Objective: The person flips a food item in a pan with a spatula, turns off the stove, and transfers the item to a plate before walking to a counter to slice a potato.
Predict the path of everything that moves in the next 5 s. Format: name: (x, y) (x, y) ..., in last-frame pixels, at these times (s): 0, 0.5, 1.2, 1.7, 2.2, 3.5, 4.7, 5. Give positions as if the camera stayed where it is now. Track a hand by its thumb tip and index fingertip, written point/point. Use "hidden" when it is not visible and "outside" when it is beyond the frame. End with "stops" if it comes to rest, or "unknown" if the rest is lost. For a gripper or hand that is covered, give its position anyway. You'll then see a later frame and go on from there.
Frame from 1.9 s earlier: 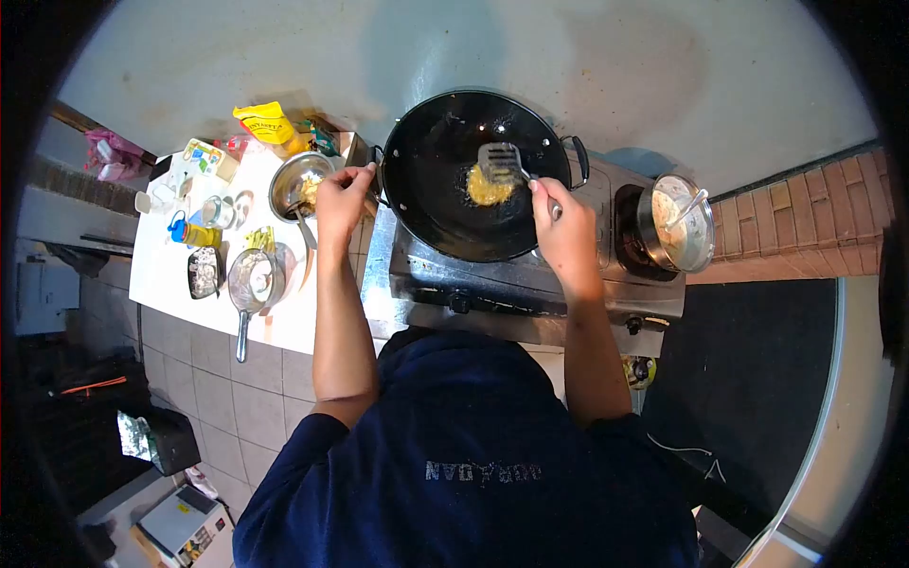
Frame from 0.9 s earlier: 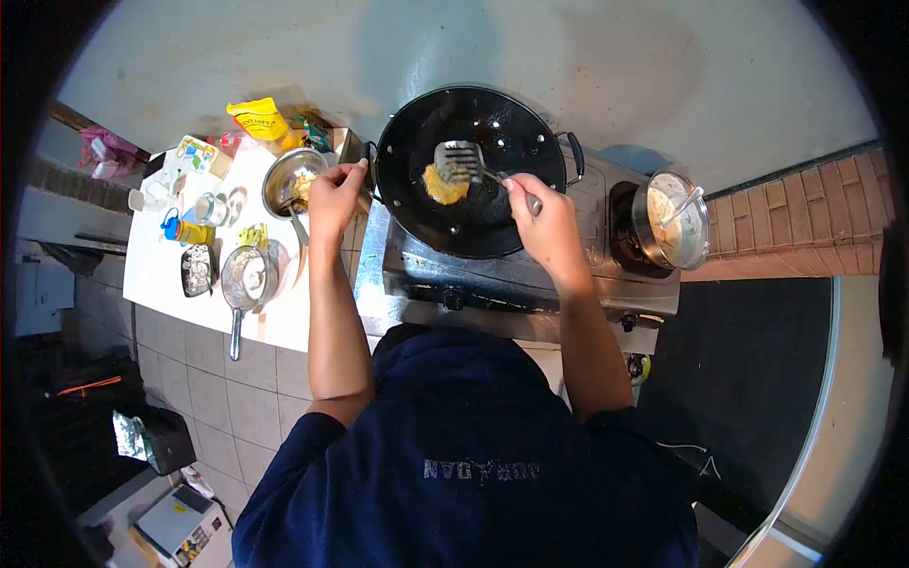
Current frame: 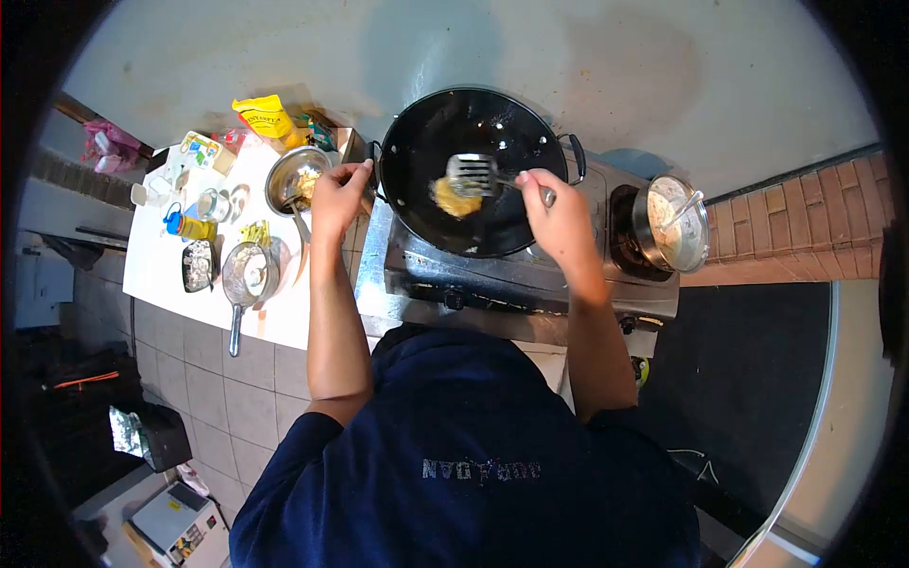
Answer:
slotted metal spatula: (503, 180) (515, 178) (491, 179) (507, 187) (518, 175) (511, 156) (508, 155) (518, 174)
golden fried fritter: (456, 196) (478, 194) (443, 191) (461, 201) (482, 189) (476, 168) (478, 168) (478, 192)
right hand: (522, 173)/(522, 176) (522, 176)/(525, 175) (512, 173)/(514, 176) (525, 176)/(525, 178) (528, 170)/(530, 176) (525, 153)/(527, 158) (519, 157)/(523, 160) (535, 160)/(536, 166)

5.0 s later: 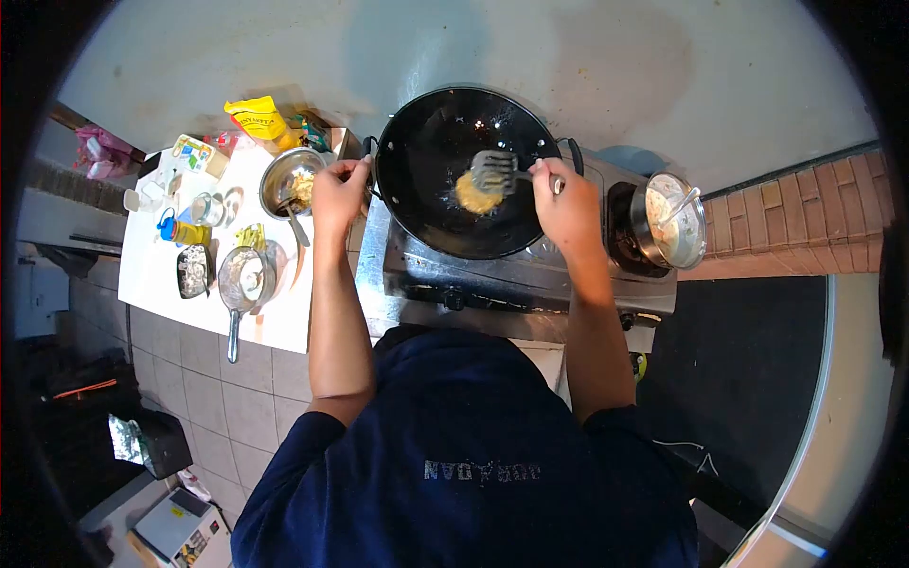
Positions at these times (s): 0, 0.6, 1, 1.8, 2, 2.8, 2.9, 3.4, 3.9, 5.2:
slotted metal spatula: (518, 175) (486, 164) (494, 159) (501, 160) (516, 177) (518, 178) (507, 161) (494, 156) (491, 178) (506, 178)
golden fried fritter: (479, 193) (436, 172) (447, 161) (474, 170) (466, 188) (480, 201) (481, 177) (450, 162) (436, 186) (446, 198)
right hand: (535, 161)/(536, 166) (514, 162)/(514, 164) (517, 159)/(516, 166) (515, 156)/(518, 161) (527, 158)/(531, 167) (524, 158)/(530, 170) (514, 153)/(518, 156) (509, 161)/(512, 164) (509, 164)/(512, 171) (513, 165)/(518, 172)

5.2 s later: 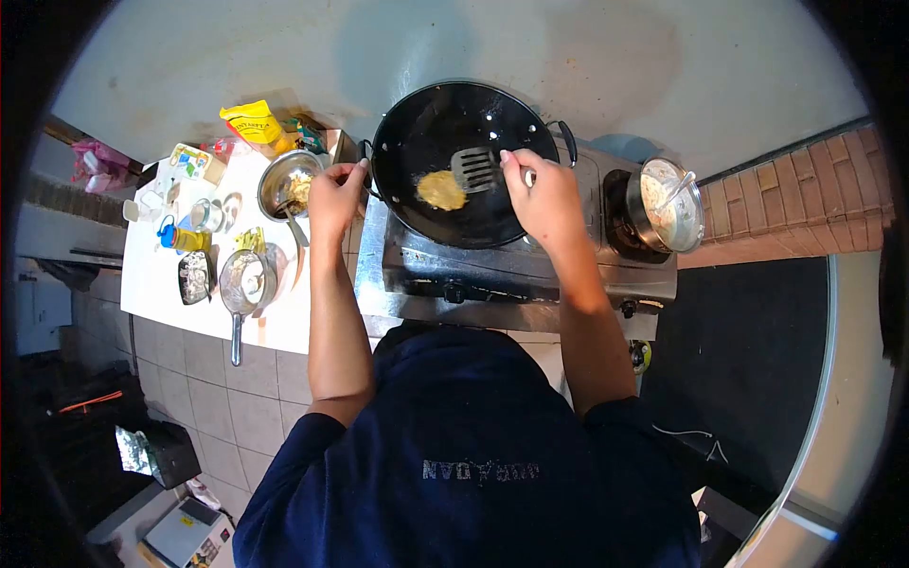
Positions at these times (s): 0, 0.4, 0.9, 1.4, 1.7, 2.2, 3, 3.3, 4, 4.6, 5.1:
slotted metal spatula: (498, 166) (525, 146) (505, 164) (495, 150) (513, 152) (545, 169) (559, 172) (555, 167) (539, 152) (514, 166) (513, 166)
golden fried fritter: (440, 189) (480, 171) (458, 173) (460, 159) (474, 181) (474, 181) (474, 181) (474, 181) (474, 181) (432, 166) (435, 165)
right hand: (505, 153)/(510, 161) (536, 140)/(541, 151) (509, 152)/(517, 161) (505, 148)/(513, 155) (526, 167)/(530, 166) (568, 185)/(566, 181) (582, 184)/(579, 182) (577, 171)/(573, 173) (543, 102)/(549, 116) (547, 118)/(543, 136) (544, 116)/(540, 136)

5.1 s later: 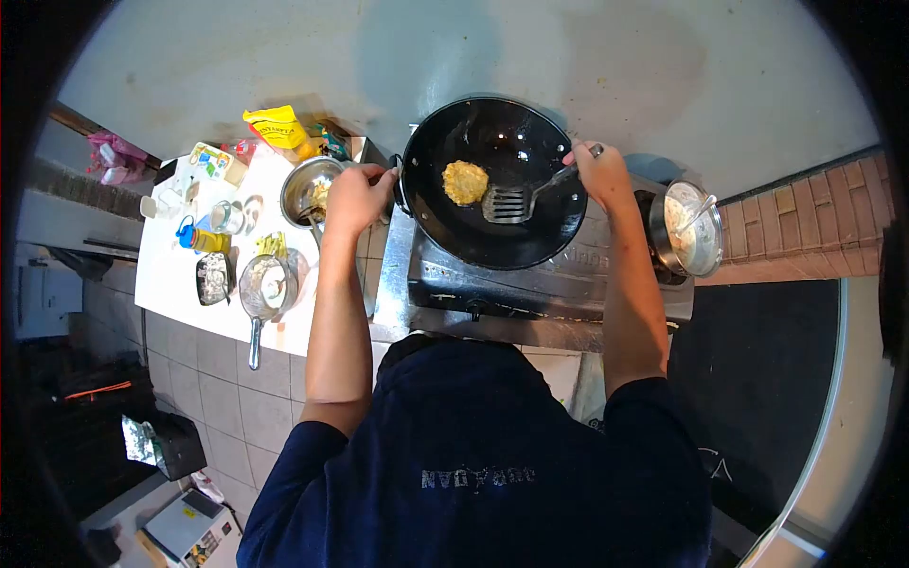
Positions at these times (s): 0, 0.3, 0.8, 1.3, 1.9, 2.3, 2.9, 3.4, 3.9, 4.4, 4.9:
slotted metal spatula: (543, 187) (545, 180) (541, 182) (546, 187) (547, 228) (525, 295) (530, 298) (560, 215) (548, 195) stops
golden fried fritter: (464, 182) (472, 184) (459, 187) (475, 191) (489, 189) (489, 189) (489, 189) (489, 189) (489, 189) (483, 177) (484, 173)
left hand: (395, 166)/(383, 174) (396, 166)/(382, 172) (383, 163)/(374, 176) (375, 203)/(366, 209) (365, 295)/(357, 290) (348, 355)/(343, 342) (342, 354)/(335, 342) (367, 248)/(361, 252) (383, 176)/(368, 185) (392, 161)/(381, 169) (397, 166)/(383, 170)
right hand: (576, 139)/(570, 157) (566, 126)/(565, 147) (570, 131)/(566, 150) (553, 142)/(566, 159) (555, 235)/(558, 221) (539, 305)/(543, 282) (541, 306)/(549, 289) (589, 161)/(596, 173) (565, 126)/(572, 140) (581, 138)/(577, 153) (591, 157)/(580, 172)

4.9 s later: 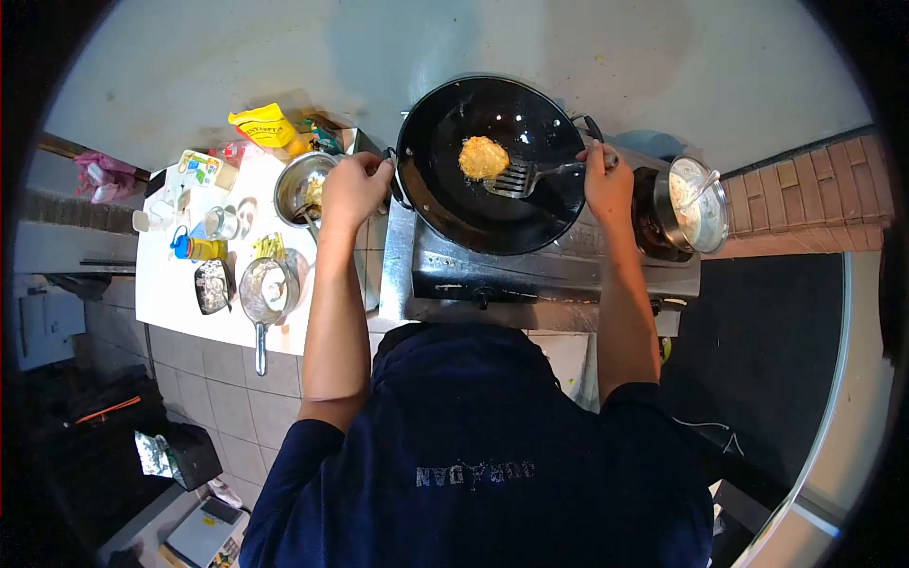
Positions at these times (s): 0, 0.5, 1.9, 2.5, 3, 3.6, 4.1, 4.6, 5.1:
slotted metal spatula: (547, 172) (527, 160) (509, 240) stops
golden fried fritter: (483, 158) (468, 148) (470, 200) stops
left hand: (392, 157)/(378, 162) (397, 161)/(379, 170) (395, 153)/(385, 166) (386, 153)/(381, 170) (388, 154)/(382, 172) (387, 154)/(381, 176) (385, 156)/(378, 179) (381, 162)/(374, 183) (377, 162)/(371, 181)
right hand: (594, 137)/(583, 152) (572, 138)/(561, 151) (526, 295)/(525, 283) stops

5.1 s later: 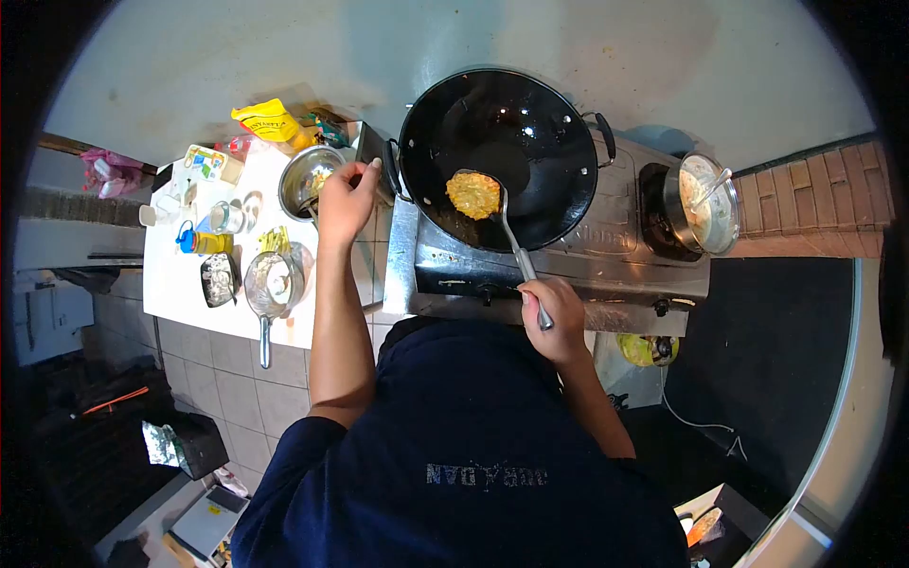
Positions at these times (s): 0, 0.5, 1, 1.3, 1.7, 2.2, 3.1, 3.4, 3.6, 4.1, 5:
right hand: (522, 292)/(525, 282) (523, 291)/(525, 283) (526, 288)/(528, 282) (528, 287)/(529, 280) (528, 286)/(529, 280) (528, 288)/(529, 282) (539, 282)/(534, 274) (542, 275)/(536, 270) (543, 275)/(538, 269) (546, 272)/(539, 269) (550, 271)/(542, 269)

